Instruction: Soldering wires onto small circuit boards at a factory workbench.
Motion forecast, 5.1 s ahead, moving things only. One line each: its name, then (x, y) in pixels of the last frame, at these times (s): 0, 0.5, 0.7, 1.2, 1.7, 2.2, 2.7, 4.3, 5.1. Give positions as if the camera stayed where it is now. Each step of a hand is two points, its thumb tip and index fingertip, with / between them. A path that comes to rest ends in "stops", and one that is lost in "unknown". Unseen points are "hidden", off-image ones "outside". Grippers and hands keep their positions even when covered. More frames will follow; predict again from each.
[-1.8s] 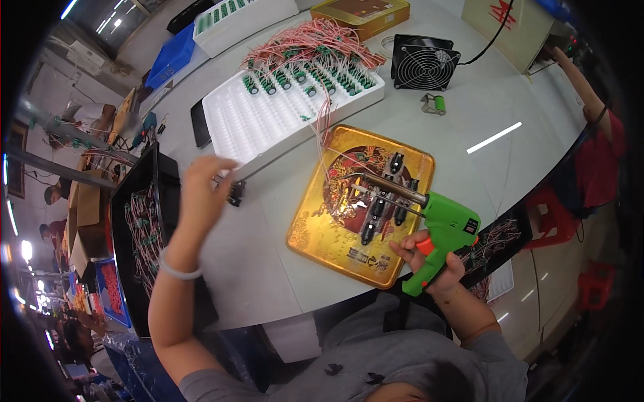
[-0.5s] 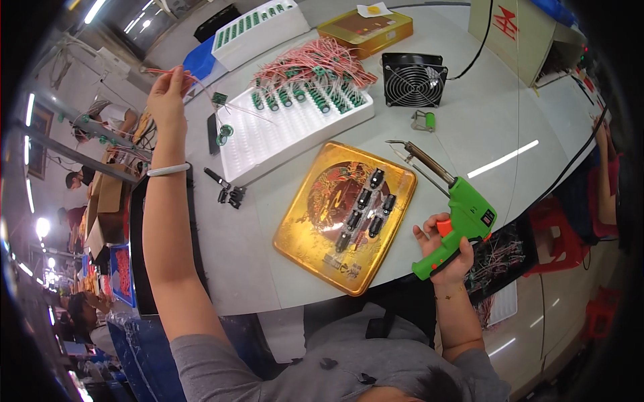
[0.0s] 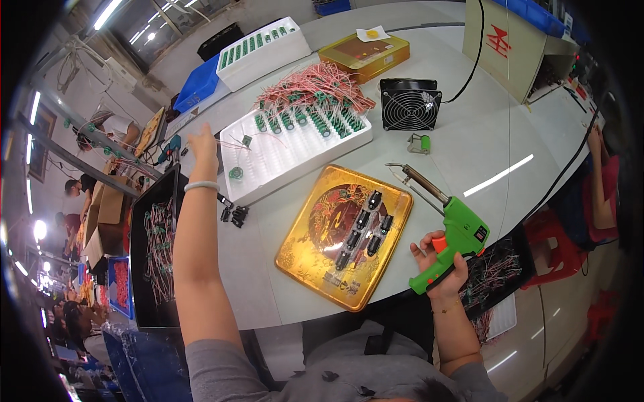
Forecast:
green soldering gun: (460, 227) (460, 226) (461, 225) (462, 226) (462, 229) (440, 243) (395, 287) (463, 260) (423, 276)
small green circuit board with wires and speaker: (247, 141) (232, 130) (231, 120) (221, 89) (184, 97) (269, 342) (336, 322) (335, 300) (343, 318)
small green circuit board with wires and speaker: hidden hidden hidden (249, 116) (226, 132) hidden hidden hidden hidden
left hand: (208, 122)/(196, 125) (240, 140)/(231, 128) (231, 123)/(228, 118) (223, 95)/(223, 95) (173, 106)/(179, 110) (262, 341)/(259, 331) (334, 323)/(330, 309) (340, 298)/(342, 300) (351, 315)/(346, 321)
right hand: (462, 256)/(436, 236) (461, 257)/(435, 236) (462, 255)/(436, 235) (460, 255)/(436, 235) (460, 259)/(435, 237) (411, 290)/(403, 251) (357, 322)/(368, 302) (402, 294)/(424, 251) (371, 317)/(375, 288)

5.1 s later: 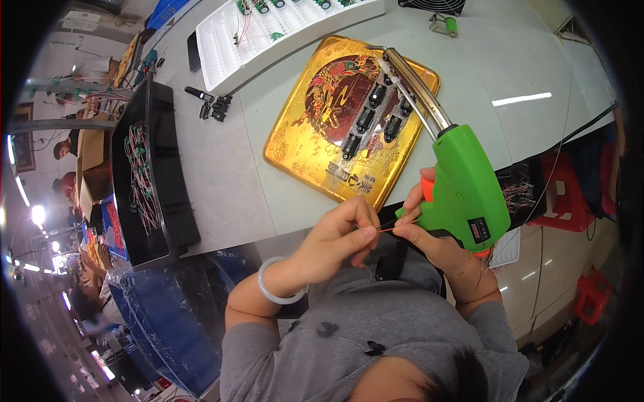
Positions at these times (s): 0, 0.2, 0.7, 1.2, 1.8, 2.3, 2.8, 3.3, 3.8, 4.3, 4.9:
green soldering gun: (465, 181) (477, 173) (413, 187) (483, 159) (504, 188) (490, 205) (487, 213) (487, 209) (485, 210) (482, 216) (490, 221)
gold decorated tin lid: (351, 123) (351, 123) (353, 120) (372, 120) (365, 135) stops
small green circuit board with wires and speaker: (360, 231) (321, 222) (256, 128) (297, 160) (324, 157) (315, 174) (310, 179) stops
black plastic battery holder: (351, 147) (351, 147) (353, 147) (390, 140) (379, 163) stops
left hand: (372, 228)/(365, 236) (327, 213)/(321, 217) (272, 116)/(269, 123) (315, 153)/(310, 152) (368, 144)/(364, 144) (362, 165)/(357, 168) (364, 173)/(357, 179) stops
right hand: (395, 231)/(402, 190) (405, 226)/(422, 171) (394, 247)/(381, 196) (467, 210)/(444, 166) (484, 234)/(471, 194) (471, 249)/(456, 215) (473, 257)/(456, 232) (474, 251)/(459, 236) (470, 249)/(455, 238) (463, 253)/(453, 245) (470, 259)/(448, 236)

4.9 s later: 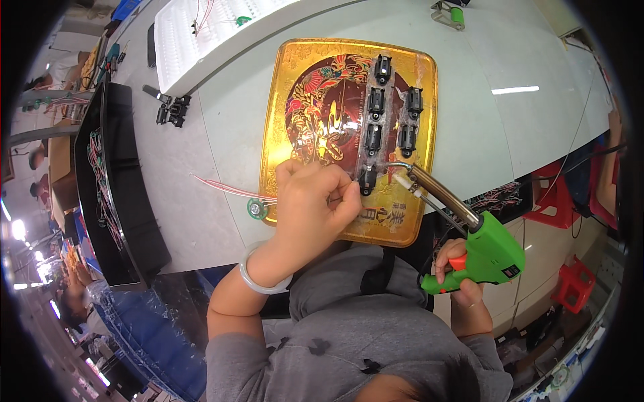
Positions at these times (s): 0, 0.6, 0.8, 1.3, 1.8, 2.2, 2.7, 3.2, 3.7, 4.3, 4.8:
green soldering gun: (491, 245) (490, 232) (487, 233) (496, 230) (468, 234) (486, 238) (486, 238) (481, 238) (477, 236) (473, 235) (478, 242)
gold decorated tin lid: (349, 141) (349, 141) (349, 141) (349, 141) (346, 142) (338, 149) stops
small green circuit board with wires and speaker: (283, 202) (282, 201) (282, 202) (284, 199) (297, 187) (284, 194) (286, 199) (290, 190) stops
black plastic battery holder: (368, 179) (368, 179) (368, 179) (368, 179) (354, 183) (343, 191) stops
left hand: (351, 189)/(342, 199) (353, 190)/(343, 197) (353, 189)/(343, 197) (347, 215)/(347, 204) (327, 206)/(323, 200) (319, 218)/(319, 216) (320, 214)/(319, 216) (326, 215)/(321, 217) stops
right hand: (468, 287)/(443, 257) (477, 279)/(450, 245) (477, 280)/(449, 247) (487, 279)/(458, 242) (440, 292)/(420, 243) (465, 289)/(439, 244) (484, 291)/(446, 250) (481, 286)/(442, 254) (478, 282)/(444, 261) (470, 279)/(440, 260) (469, 286)/(446, 266)

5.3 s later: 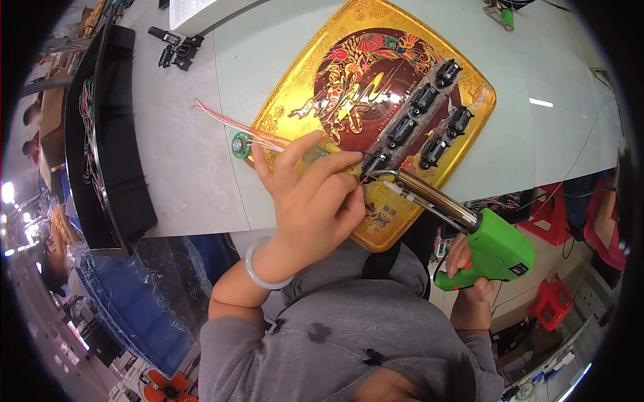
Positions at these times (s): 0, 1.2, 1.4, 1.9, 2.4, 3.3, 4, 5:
green soldering gun: (497, 245) (488, 252) (488, 251) (536, 215) (542, 161) (527, 147) (561, 161) (550, 126)
small green circuit board with wires and speaker: (315, 156) hidden hidden (314, 156) (316, 156) (297, 148) (312, 193) hidden
black plastic battery holder: (375, 166) (375, 166) (375, 166) (375, 166) (375, 166) (375, 166) (362, 152) (38, 233)
right hand: (483, 288)/(460, 260) (469, 283)/(455, 265) (471, 282)/(457, 263) (519, 268)/(497, 218) (535, 211)/(508, 160) (519, 200)/(497, 149) (552, 194)/(529, 149) (539, 167)/(521, 123)

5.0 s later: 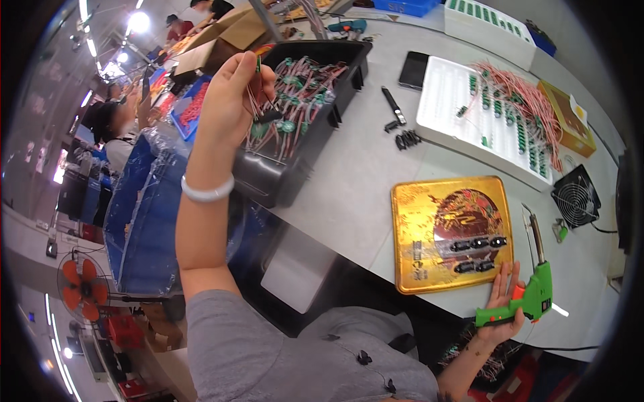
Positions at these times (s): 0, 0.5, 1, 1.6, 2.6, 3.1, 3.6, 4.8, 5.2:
green soldering gun: (537, 287) (538, 291) (535, 288) (538, 298) (538, 298) (545, 358) (503, 360) (498, 352) (511, 349)
small green circuit board with wires and speaker: (258, 66) (271, 94) (295, 109) (295, 109) hidden hidden hidden hidden hidden
small green circuit board with wires and speaker: (463, 111) (463, 111) (463, 111) (463, 111) (485, 104) (436, 319) (442, 348) (437, 338) (414, 253)
left hand: (244, 54)/(259, 65) (271, 85)/(269, 90) (374, 232)/(383, 204) (442, 102)/(430, 92) (413, 89)/(421, 64) (428, 331)/(423, 319) (433, 356)/(429, 346) (436, 355)/(445, 337) (411, 256)/(409, 252)
right hand: (521, 309)/(522, 282) (520, 310)/(523, 283) (515, 309)/(516, 278) (518, 317)/(522, 288) (518, 317)/(522, 289) (514, 367)/(534, 335) (449, 355)/(489, 336) (441, 350)/(477, 327) (454, 349)/(489, 324)

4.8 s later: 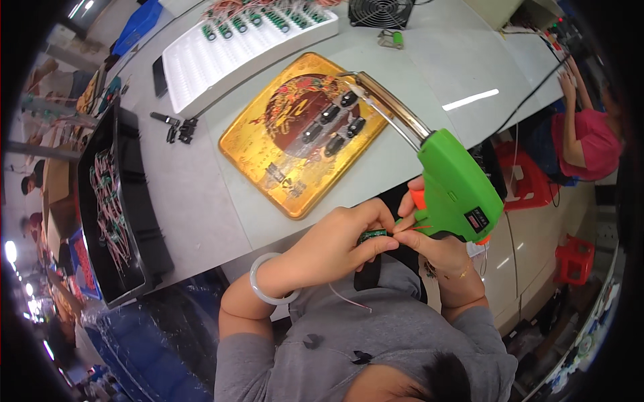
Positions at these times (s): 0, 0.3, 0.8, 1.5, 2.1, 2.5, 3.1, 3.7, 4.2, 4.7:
green soldering gun: (454, 182) (461, 168) (356, 179) (438, 115) (444, 118) (437, 117) (461, 172) (454, 173) stops
gold decorated tin lid: (304, 134) (304, 134) (305, 131) (318, 121) (320, 115) stops
small green circuit board with wires and speaker: (373, 236) (210, 214) (209, 119) (230, 147) (283, 110) (289, 119) (307, 124) stops
left hand: (394, 250)/(383, 226) (251, 207)/(249, 205) (223, 116)/(221, 122) (242, 159)/(235, 162) (304, 122)/(299, 124) (308, 136)/(303, 138) (334, 134)/(327, 132) (336, 137)/(330, 137) stops
right hand: (394, 239)/(402, 186) (400, 229)/(410, 171) (331, 232)/(317, 187) (427, 166)/(408, 127) (425, 163)/(410, 124) (428, 164)/(409, 132) (448, 207)/(431, 183) (450, 199)/(429, 195) stops

